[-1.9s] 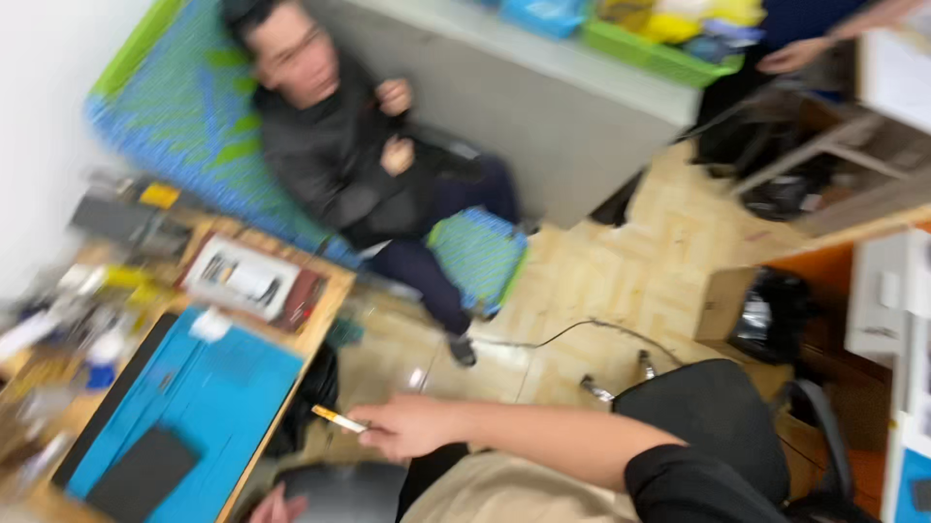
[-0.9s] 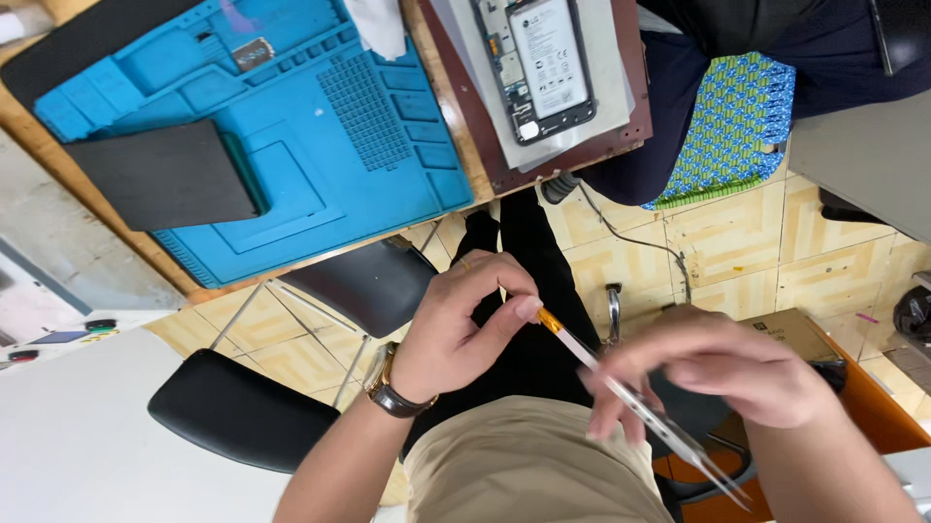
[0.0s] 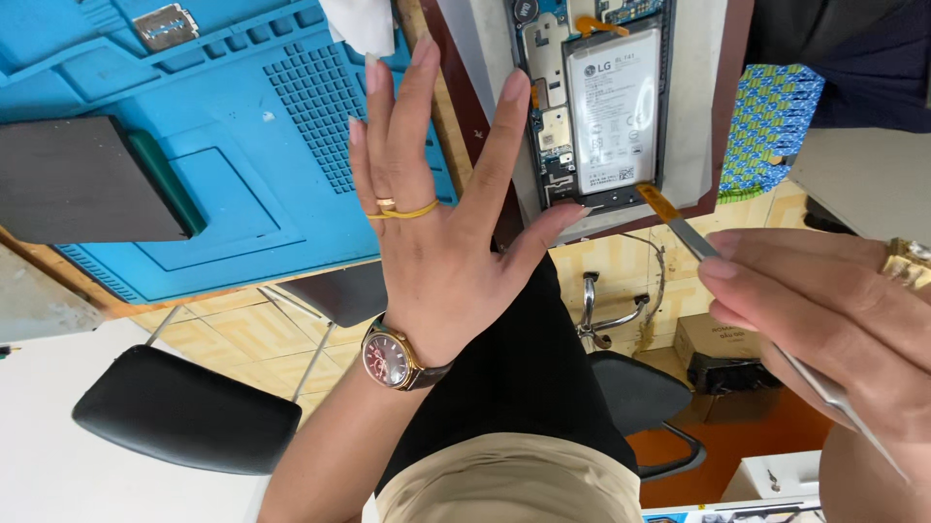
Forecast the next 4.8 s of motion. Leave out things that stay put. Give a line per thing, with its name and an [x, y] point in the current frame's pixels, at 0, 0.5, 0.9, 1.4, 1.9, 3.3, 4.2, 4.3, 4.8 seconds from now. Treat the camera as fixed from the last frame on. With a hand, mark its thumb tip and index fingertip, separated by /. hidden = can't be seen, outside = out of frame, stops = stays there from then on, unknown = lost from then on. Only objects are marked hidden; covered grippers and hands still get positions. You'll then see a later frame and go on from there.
metal tweezers with orange tape: [764, 323] [710, 326] [775, 315] [708, 332] [785, 264] [743, 256] [678, 309] [689, 316] [661, 298]
left hand: [585, 207]/[521, 97] [583, 203]/[517, 94] [580, 197]/[516, 91] [580, 196]/[516, 92] [580, 187]/[475, 83] [579, 214]/[485, 98] [589, 212]/[520, 97] [588, 213]/[517, 100] [568, 191]/[512, 79]
right hand: [740, 309]/[705, 265] [672, 319]/[657, 266] [706, 301]/[678, 244] [686, 326]/[660, 278] [747, 297]/[700, 230] [695, 267]/[639, 231] [660, 299]/[648, 274] [668, 301]/[653, 273] [645, 284]/[632, 267]

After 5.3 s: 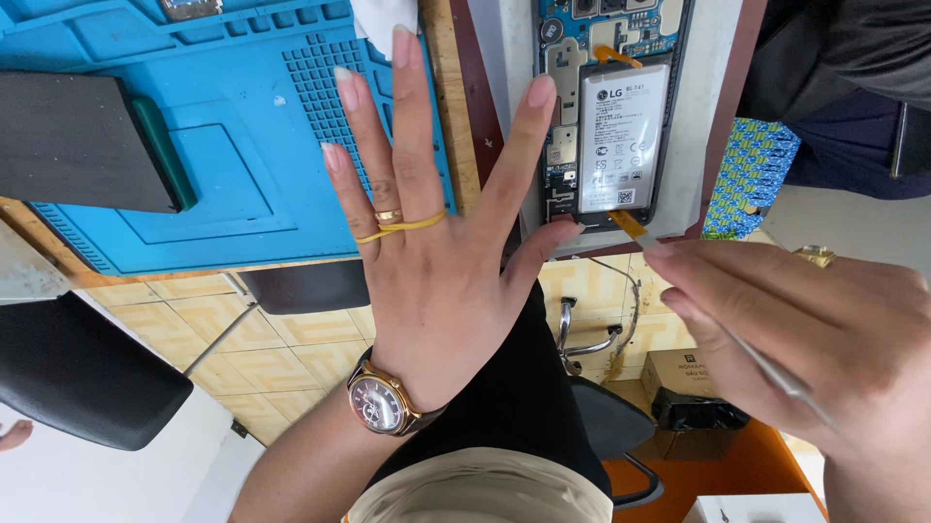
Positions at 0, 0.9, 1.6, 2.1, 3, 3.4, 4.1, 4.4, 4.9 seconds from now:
metal tweezers with orange tape: [727, 325] [625, 277] [646, 312] [698, 338] [622, 282] [610, 288] [599, 273] [601, 268] [592, 286]
left hand: [585, 210]/[545, 104] [573, 216]/[572, 159] [577, 211]/[576, 143] [568, 208]/[568, 125] [589, 217]/[560, 121] [587, 222]/[552, 126] [587, 227]/[546, 119] [587, 235]/[547, 119] [572, 237]/[518, 112]
right hand: [675, 297]/[660, 261] [610, 273]/[598, 260] [619, 297]/[614, 266] [670, 290]/[644, 262] [600, 315]/[616, 266] [596, 300]/[609, 266] [578, 287]/[599, 261] [579, 286]/[608, 262] [573, 305]/[589, 263]

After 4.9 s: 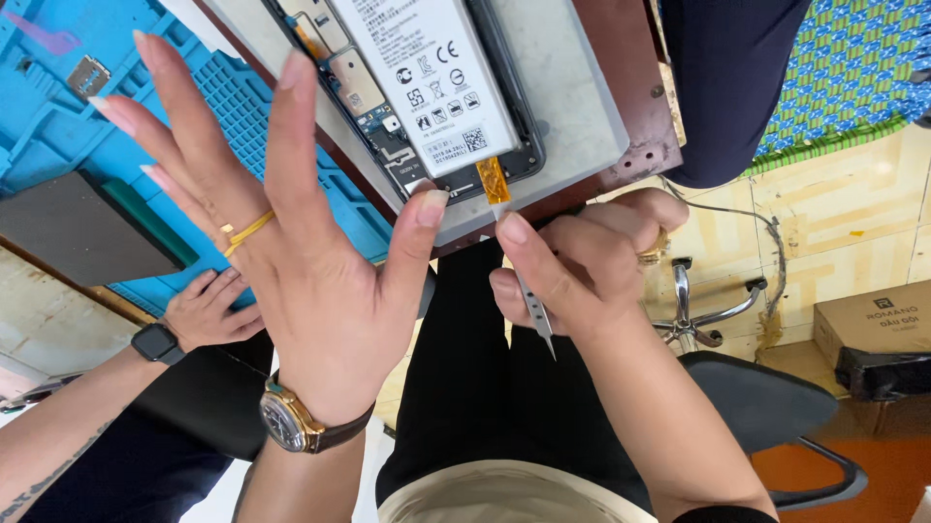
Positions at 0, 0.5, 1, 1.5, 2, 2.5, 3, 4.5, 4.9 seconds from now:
metal tweezers with orange tape: [519, 261] [522, 269] [564, 258] [562, 261] [545, 264] [574, 247] [546, 244] [520, 248] [535, 235]
opened LG phone with exposed battery: [407, 61] [407, 61] [407, 61] [407, 61] [407, 61] [387, 19] [391, 26] [285, 11] [317, 8]
left hand: [439, 211]/[300, 79] [450, 204]/[280, 62] [484, 195]/[359, 70] [472, 192]/[349, 62] [478, 194]/[347, 60] [485, 199]/[311, 66] [485, 197]/[312, 63] [429, 211]/[188, 142] [441, 213]/[251, 130]
right hand: [505, 290]/[503, 234] [530, 335]/[538, 254] [563, 280]/[533, 281] [566, 276]/[542, 292] [549, 279]/[539, 303] [572, 263]/[558, 282] [547, 253]/[537, 282] [526, 274]/[506, 292] [541, 253]/[516, 258]

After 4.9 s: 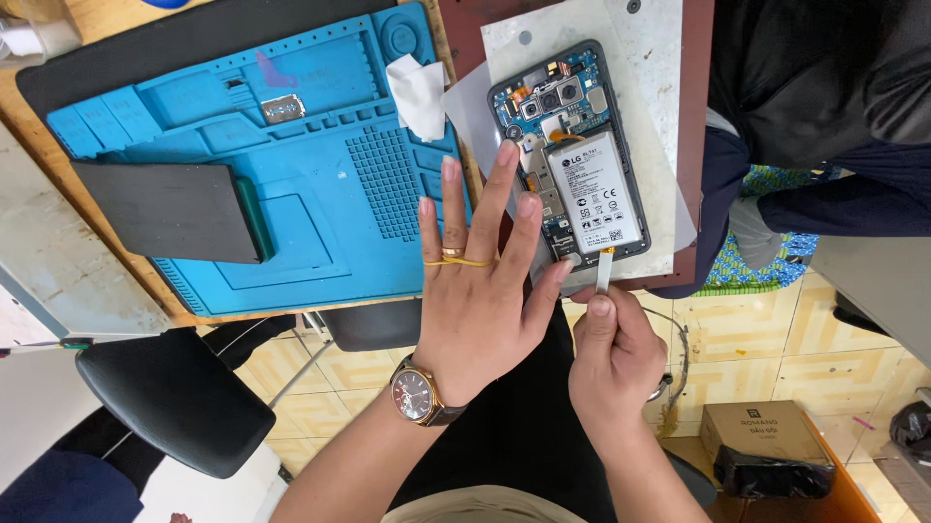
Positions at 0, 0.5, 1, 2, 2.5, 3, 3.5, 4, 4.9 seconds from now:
metal tweezers with orange tape: [601, 295] [603, 306] [590, 301] [615, 287] [618, 281] [620, 277] [623, 274] [620, 279] [628, 283]
opened LG phone with exposed battery: [572, 155] [569, 163] [570, 163] [573, 161] [580, 157] [583, 161] [588, 166] [584, 169] [582, 174]
left hand: [569, 268]/[536, 207] [563, 271]/[531, 209] [566, 271]/[535, 199] [570, 265]/[517, 175] [579, 267]/[523, 174] [583, 266]/[527, 173] [583, 268]/[511, 168] [580, 272]/[497, 167] [537, 278]/[479, 194]
right hand: [609, 307]/[577, 308] [607, 320]/[579, 339] [591, 317]/[571, 336] [618, 298]/[586, 315] [615, 289]/[587, 327] [619, 283]/[593, 328] [629, 279]/[590, 314] [633, 277]/[592, 310] [626, 297]/[593, 304]

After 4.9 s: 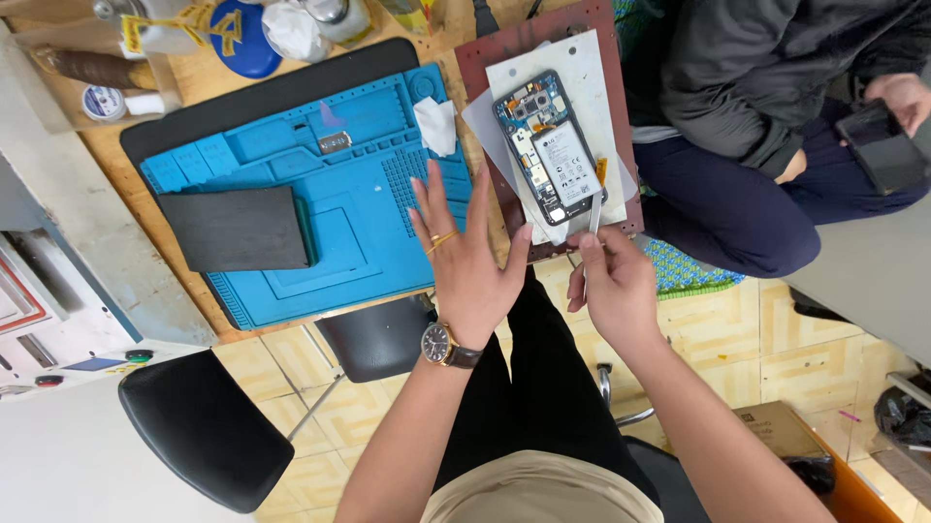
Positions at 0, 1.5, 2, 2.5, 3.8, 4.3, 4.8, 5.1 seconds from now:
metal tweezers with orange tape: [594, 232] [614, 133] [663, 329] outside hidden hidden hidden hidden
opened LG phone with exposed battery: [550, 148] [561, 131] [548, 342] outside outside outside outside outside
left hand: [529, 227]/[485, 168] [453, 297]/[444, 260] [487, 521]/[538, 309] outside [781, 499]/[786, 460] [861, 506]/[868, 490] [818, 477]/[815, 468] [806, 444]/[798, 431]
right hand: [593, 241]/[571, 253] [577, 178]/[609, 162] [590, 387]/[604, 342] outside outside outside outside outside

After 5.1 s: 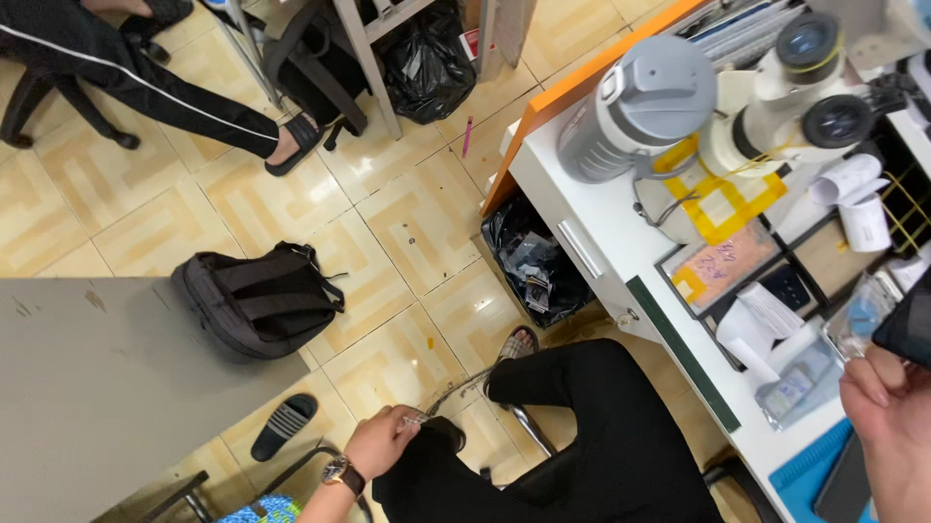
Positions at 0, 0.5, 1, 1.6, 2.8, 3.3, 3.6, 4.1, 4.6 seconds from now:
opened LG phone with exposed battery: [909, 320] outside outside outside outside stops
black smartphone with portrait lock screen: [847, 482] [847, 482] [847, 482] [855, 452] [891, 456] stops
left hand: [419, 436]/[416, 430] [528, 443]/[522, 433] outside/[653, 522] [879, 470]/[910, 412] outside stops
right hand: [925, 349]/[923, 378] outside outside outside outside outside outside outside outside

